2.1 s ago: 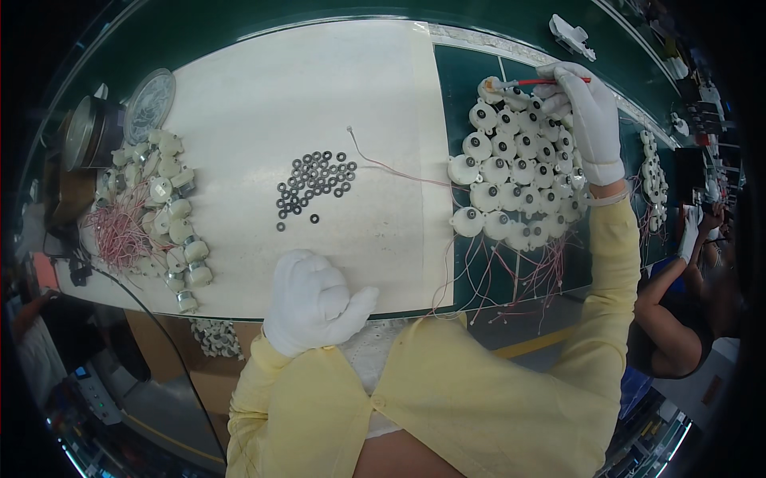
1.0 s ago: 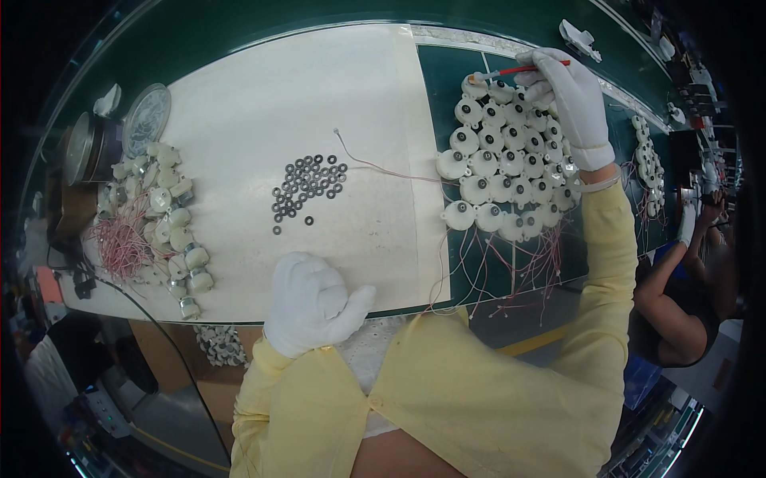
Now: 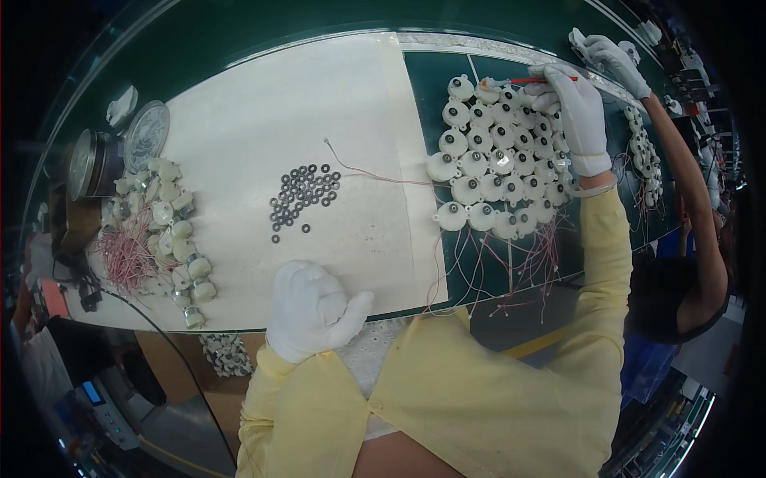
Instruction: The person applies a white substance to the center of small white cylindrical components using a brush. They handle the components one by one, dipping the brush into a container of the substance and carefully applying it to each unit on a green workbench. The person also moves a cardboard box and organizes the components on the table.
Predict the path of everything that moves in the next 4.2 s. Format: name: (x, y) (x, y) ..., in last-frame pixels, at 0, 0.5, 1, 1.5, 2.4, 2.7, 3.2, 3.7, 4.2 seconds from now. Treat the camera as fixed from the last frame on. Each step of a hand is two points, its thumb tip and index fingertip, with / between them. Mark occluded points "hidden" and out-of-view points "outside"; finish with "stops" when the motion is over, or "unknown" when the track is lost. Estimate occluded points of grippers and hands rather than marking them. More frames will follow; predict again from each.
red-handled brush: (529, 81) (533, 85) (530, 78) (556, 90) (559, 98) (532, 84) (553, 97) (561, 107) (562, 97)
right hand: (550, 70)/(530, 69) (556, 76)/(537, 75) (553, 68)/(533, 67) (579, 84)/(560, 80) (582, 93)/(563, 88) (557, 78)/(536, 74) (576, 94)/(557, 87) (584, 103)/(565, 95) (584, 96)/(567, 88)

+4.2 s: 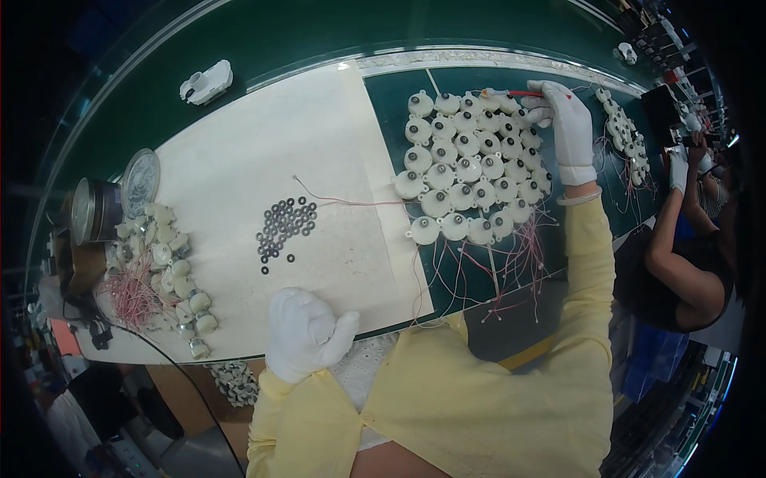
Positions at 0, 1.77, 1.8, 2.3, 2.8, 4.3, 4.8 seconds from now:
red-handled brush: (527, 93) (598, 127) (604, 137) (592, 158) (543, 95) (566, 116) (560, 124)
thin pink lead wire: hidden (522, 93) (526, 94) (503, 88) hidden (490, 80) (490, 80)
left hand: (348, 320)/(330, 331) (508, 79)/(481, 56) (511, 85)/(487, 63) (495, 87)/(489, 81) (462, 76)/(469, 82) (407, 77)/(446, 40) (279, 334)/(264, 312)
right hand: (548, 87)/(530, 83) (640, 132)/(610, 118) (644, 143)/(615, 129) (624, 161)/(600, 147) (562, 92)/(541, 86) (594, 120)/(574, 109) (578, 127)/(559, 115)

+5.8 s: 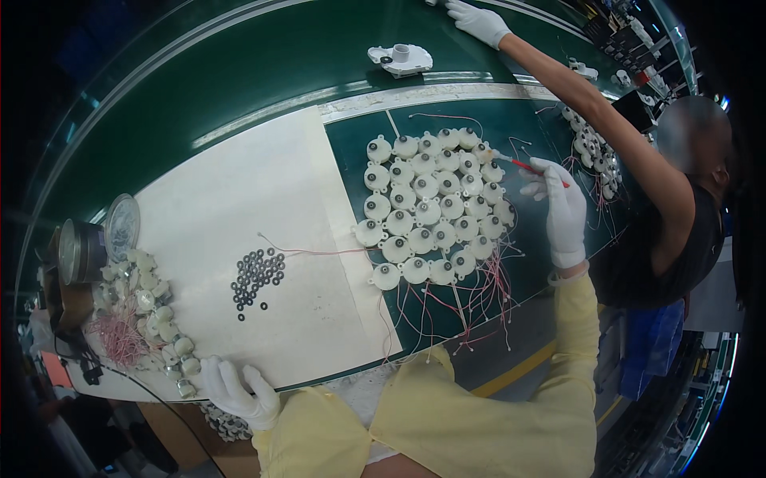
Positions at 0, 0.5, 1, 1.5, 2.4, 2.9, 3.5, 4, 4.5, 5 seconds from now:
red-handled brush: (524, 166) (493, 161) (485, 167) (492, 172) (489, 171) (493, 172) (451, 173) (457, 182) (455, 179) (411, 186)
left hand: (241, 373)/(222, 362) (242, 373)/(225, 362) (243, 374)/(228, 363) (244, 374)/(230, 361) (245, 374)/(233, 362) (246, 375)/(233, 361) (245, 375)/(235, 361) (247, 375)/(236, 360) (248, 374)/(238, 358) (256, 371)/(248, 362)
right hand: (547, 171)/(531, 159) (517, 164)/(499, 152) (507, 174)/(491, 163) (512, 184)/(497, 169) (511, 178)/(496, 166) (513, 177)/(498, 167) (476, 205)/(459, 186) (485, 211)/(467, 195) (482, 207)/(464, 191) (450, 219)/(417, 206)

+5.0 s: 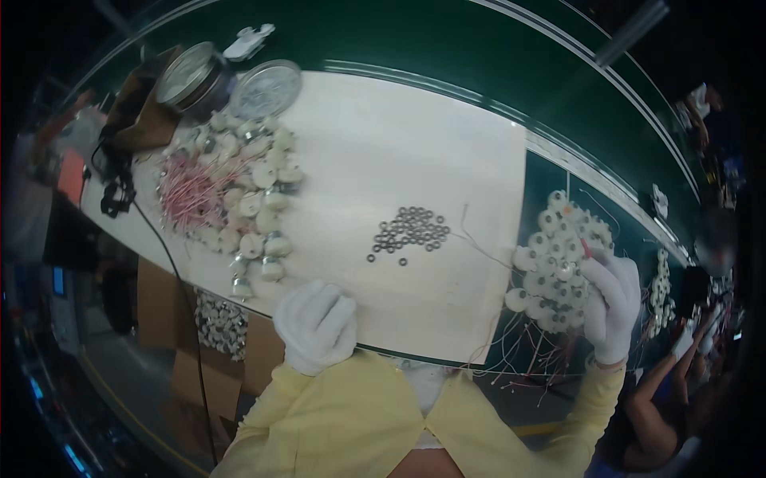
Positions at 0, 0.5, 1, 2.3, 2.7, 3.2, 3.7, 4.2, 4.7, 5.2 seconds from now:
red-handled brush: (585, 247) (300, 83) (275, 73) (293, 63) (514, 140) (602, 255) (592, 239) stops
left hand: (337, 315)/(342, 304) (327, 317)/(323, 314) (324, 324)/(318, 314) (325, 322)/(319, 309) (318, 313)/(317, 305) (293, 307)/(297, 288) (287, 304)/(292, 285) stops
right hand: (592, 285)/(586, 264) (320, 88)/(300, 87) (289, 60)/(282, 68) (327, 34)/(308, 44) (589, 155)/(550, 139) (629, 282)/(613, 266) (618, 263)/(602, 247) (615, 264)/(601, 248) stops

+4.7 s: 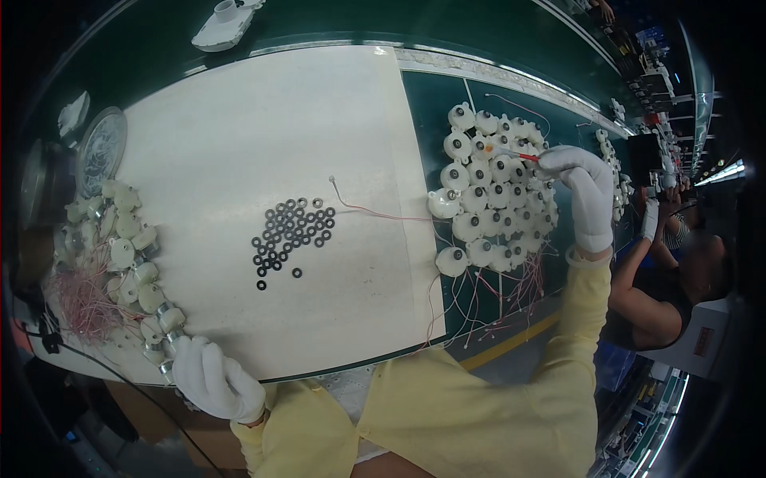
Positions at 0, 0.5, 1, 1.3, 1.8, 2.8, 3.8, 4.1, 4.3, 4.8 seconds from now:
red-handled brush: (528, 157) (524, 156) (501, 148) (494, 149) (500, 152) (503, 177) (523, 183) (517, 182) stops
right hand: (566, 176)/(544, 161) (563, 176)/(540, 161) (545, 166)/(518, 153) (540, 167)/(513, 154) (542, 169)/(517, 154) (544, 197)/(520, 179) (556, 207)/(537, 190) (550, 204)/(532, 188) stops

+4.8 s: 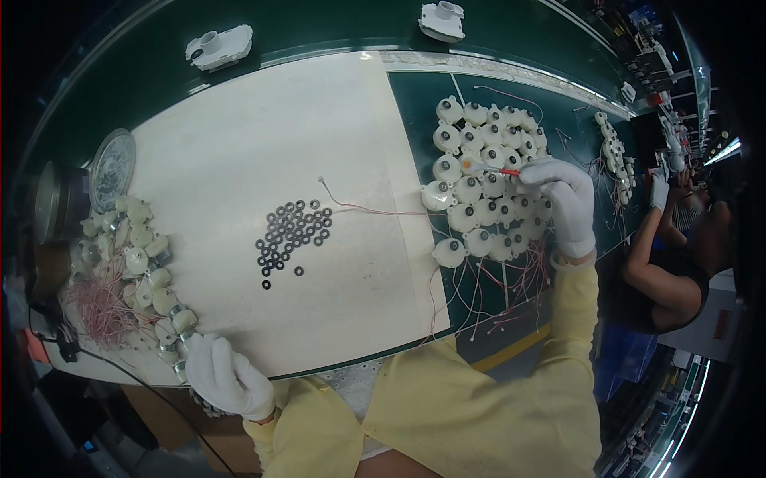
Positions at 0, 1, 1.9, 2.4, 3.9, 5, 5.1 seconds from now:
red-handled brush: (509, 172) (516, 186) (515, 196) (513, 198) (486, 196) (504, 219) (504, 219)
right hand: (548, 193)/(526, 177) (553, 193)/(526, 182) (550, 217)/(530, 204) (551, 224)/(529, 212) (526, 218)/(503, 208) (538, 245)/(517, 225) (538, 245)/(517, 224)

